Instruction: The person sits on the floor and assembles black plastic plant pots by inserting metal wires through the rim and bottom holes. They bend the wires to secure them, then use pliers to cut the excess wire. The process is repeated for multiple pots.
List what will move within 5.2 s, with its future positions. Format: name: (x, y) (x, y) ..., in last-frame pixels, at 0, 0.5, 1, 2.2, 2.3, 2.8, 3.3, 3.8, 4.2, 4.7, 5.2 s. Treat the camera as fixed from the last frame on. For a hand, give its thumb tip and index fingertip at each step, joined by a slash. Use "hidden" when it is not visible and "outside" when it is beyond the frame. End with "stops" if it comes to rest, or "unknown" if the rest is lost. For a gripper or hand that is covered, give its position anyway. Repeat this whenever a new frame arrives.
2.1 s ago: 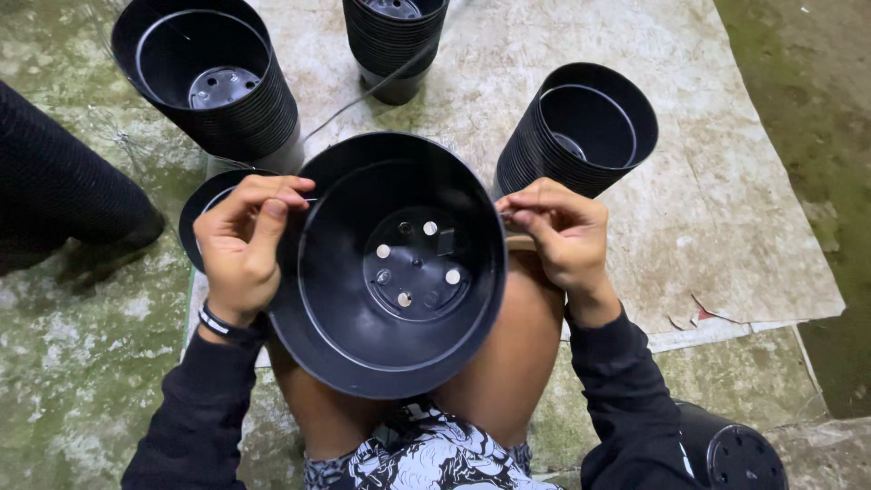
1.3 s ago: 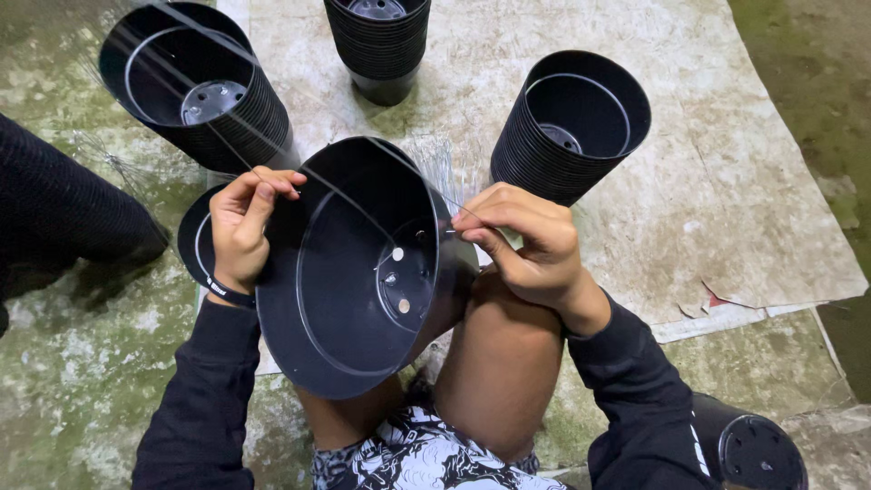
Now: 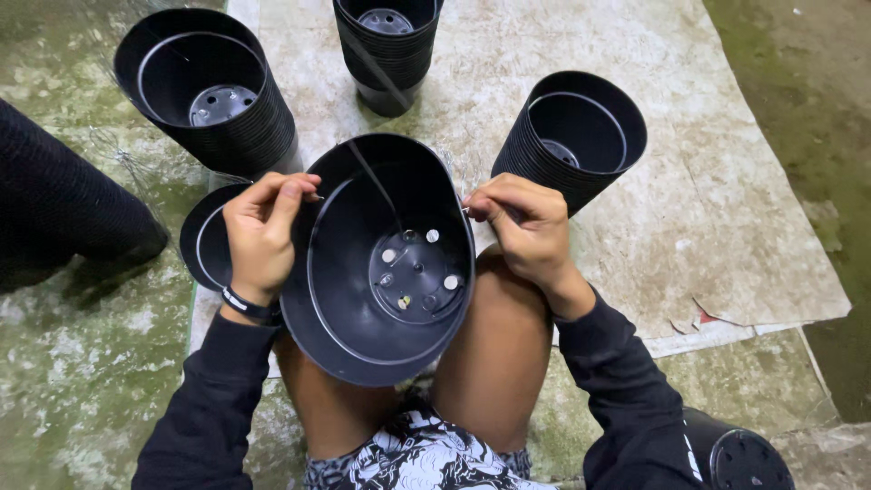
black plastic plant pot: (381, 259) (396, 256) (396, 248) (401, 261) (402, 261) (402, 254) (397, 249) (408, 249) (406, 238) (423, 271) (418, 259)
three-strand wire hanger: (367, 88) (370, 80) (449, 83) (472, 64) (476, 59) (470, 51) (497, 46) (401, 51) (343, 55) (343, 79) (348, 80)
left hand: (297, 184)/(312, 189) (310, 181)/(323, 185) (300, 189)/(313, 189) (321, 176)/(334, 179) (322, 175)/(335, 177) (320, 167)/(334, 171) (316, 165)/(329, 165) (257, 168)/(263, 157) (311, 185)/(308, 173) (360, 210)/(357, 192) (361, 214)/(358, 198)
right hand: (476, 201)/(471, 201) (480, 192)/(479, 194) (498, 169)/(484, 159) (466, 204)/(477, 172) (460, 209)/(476, 170) (462, 187)/(479, 156) (462, 169)/(489, 125) (325, 331)/(304, 274) (411, 263)/(409, 242) (489, 241)/(492, 226) (485, 240)/(489, 227)

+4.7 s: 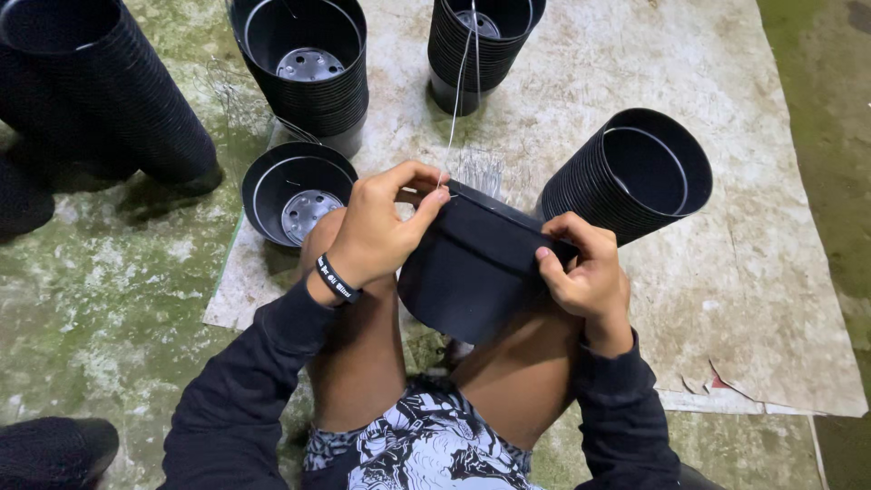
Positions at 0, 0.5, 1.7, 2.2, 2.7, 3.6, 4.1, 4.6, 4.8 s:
three-strand wire hanger: (463, 75) (467, 77) (437, 91) (449, 86) (449, 93) (465, 107) (491, 99) (460, 89) (467, 94)
left hand: (442, 192)/(442, 176) (442, 196)/(442, 181) (449, 259)/(438, 245) (460, 275)/(448, 259) (460, 286)/(450, 272) (454, 269)/(444, 264) (455, 259)/(450, 253) stops
right hand: (543, 250)/(549, 237) (540, 248)/(546, 237) (518, 275)/(535, 259) (509, 256)/(500, 228) outside outside/(449, 11) outside (482, 100)/(472, 96) (466, 209)/(458, 215)

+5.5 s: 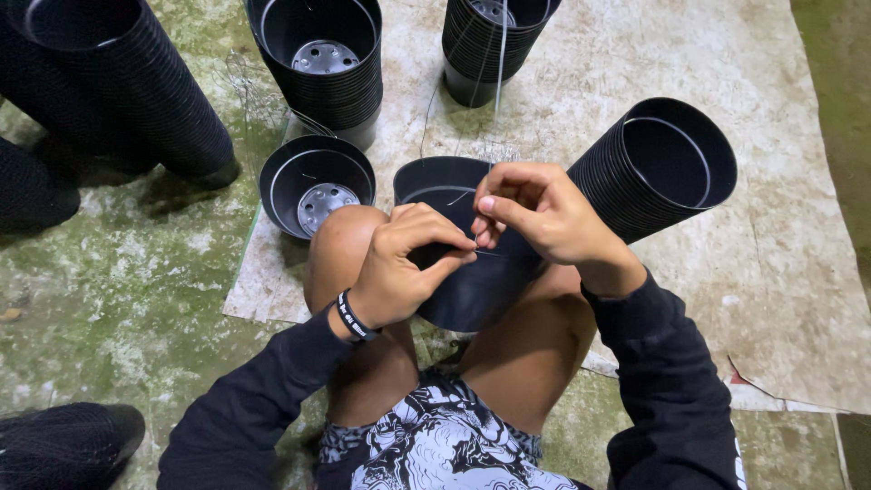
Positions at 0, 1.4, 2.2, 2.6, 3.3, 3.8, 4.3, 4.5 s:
black plastic plant pot: (474, 248) (512, 241) (567, 92) (554, 84) (537, 125) (524, 172) (480, 189) (470, 228)
three-strand wire hanger: (499, 88) (497, 43) outside outside outside outside (521, 24) (523, 84)
left hand: (468, 258)/(465, 249) (496, 239)/(493, 233) (513, 81)/(494, 72) (489, 105)/(478, 113) (487, 87)/(473, 111) (452, 87)/(466, 105) (483, 158)/(486, 146) (485, 190)/(489, 180)
right hand: (484, 203)/(480, 212) (554, 288)/(547, 274) (516, 154)/(521, 155) (501, 148)/(504, 153) (501, 165)/(503, 142) (639, 108)/(621, 158) (591, 102)/(588, 98) (501, 156)/(502, 149)

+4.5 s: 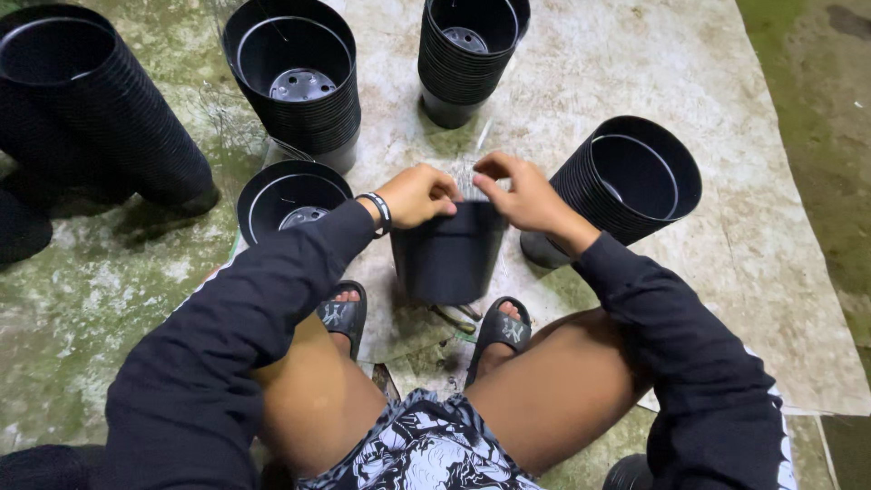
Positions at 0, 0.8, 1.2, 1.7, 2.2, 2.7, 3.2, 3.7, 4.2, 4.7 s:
black plastic plant pot: (449, 248) (452, 255) (446, 241) (444, 239) (430, 262) (424, 260) (421, 257) (412, 254) (413, 249) (399, 190)
three-strand wire hanger: (493, 109) (500, 97) (503, 103) (516, 88) (517, 109) (489, 103) (447, 100) (451, 105) (426, 145) (405, 90)
left hand: (462, 211)/(465, 200) (469, 226)/(469, 213) (462, 217)/(460, 205) (453, 216)/(452, 205) (440, 237)/(445, 233) (433, 236)/(429, 232) (421, 246)/(423, 235) (412, 243)/(416, 234) (401, 259)/(411, 254) (394, 166)/(388, 166)
right hand: (475, 178)/(476, 170) (467, 173)/(465, 179) (468, 184)/(464, 182) (470, 183)/(470, 183) (462, 212)/(463, 212) (444, 213)/(450, 221) (420, 206)/(433, 217) (420, 218)/(425, 223) (451, 282)/(460, 272) (418, 200)/(422, 195)

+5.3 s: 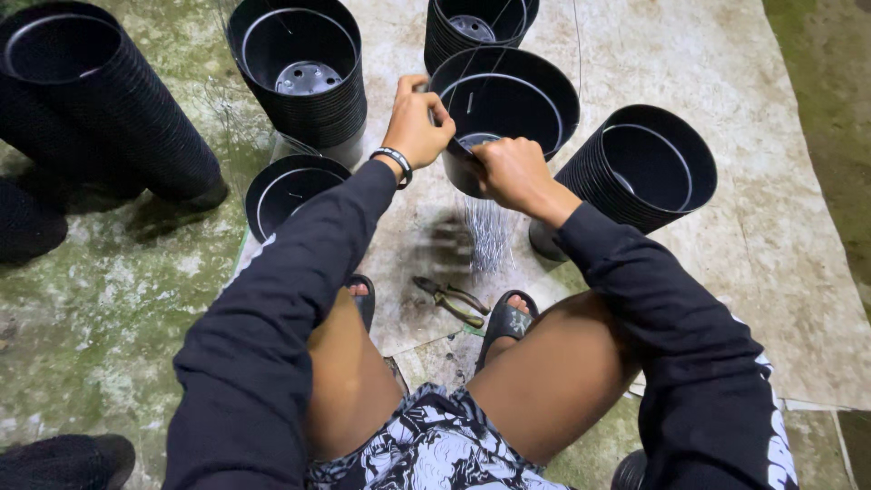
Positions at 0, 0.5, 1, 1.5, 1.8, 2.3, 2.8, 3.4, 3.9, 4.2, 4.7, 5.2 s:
black plastic plant pot: (501, 120) (506, 103) (514, 116) (544, 101) (542, 105) (489, 213) (472, 214) (493, 151) (502, 117) (437, 172) (428, 212) (427, 226)
three-strand wire hanger: (497, 48) (515, 51) (502, 49) (531, 42) (549, 36) (566, 69) (523, 80) (524, 91) (564, 134) (487, 196) (445, 264) (451, 302)
left hand: (462, 107)/(451, 103) (469, 107)/(445, 73) (469, 141)/(451, 142) (487, 152)/(465, 154) (490, 143)/(464, 141) (490, 168)/(495, 152) (474, 176)/(472, 170) (459, 185)/(466, 165) (483, 162)/(491, 175) (440, 200)/(448, 206) (424, 236)/(425, 246) (422, 255)/(416, 264)
right hand: (463, 163)/(472, 161) (452, 154)/(464, 156) (462, 169)/(471, 174) (486, 172)/(493, 180) (492, 173)/(496, 177) (510, 206)/(520, 203) (498, 218)/(504, 212) (489, 213)/(495, 200) (501, 187)/(495, 167) (439, 304)/(434, 271) (435, 307)/(441, 282) (433, 302)/(422, 284)

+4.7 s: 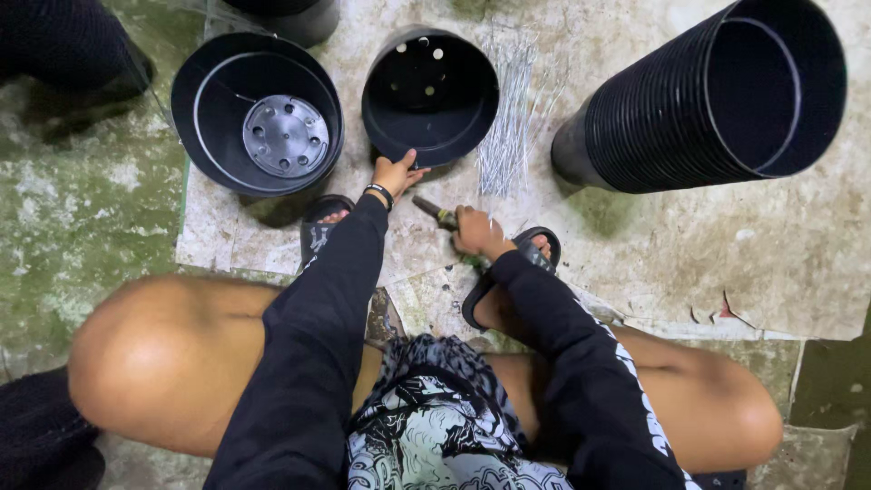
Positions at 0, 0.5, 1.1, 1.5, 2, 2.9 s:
black plastic plant pot: (430, 98) (428, 115) (433, 119) (432, 120) (436, 127) (446, 122)
three-strand wire hanger: (449, 170) (452, 214) (461, 224) stops
left hand: (424, 134)/(425, 144) (420, 156)/(412, 163) (423, 161)/(414, 158) (422, 161)/(412, 155) (424, 168)/(413, 164) (419, 162)/(409, 169)
right hand: (436, 230)/(443, 199) (434, 226)/(421, 200) (432, 224)/(415, 190) (432, 224)/(415, 195) (420, 239)/(415, 239) (425, 232)/(426, 230)

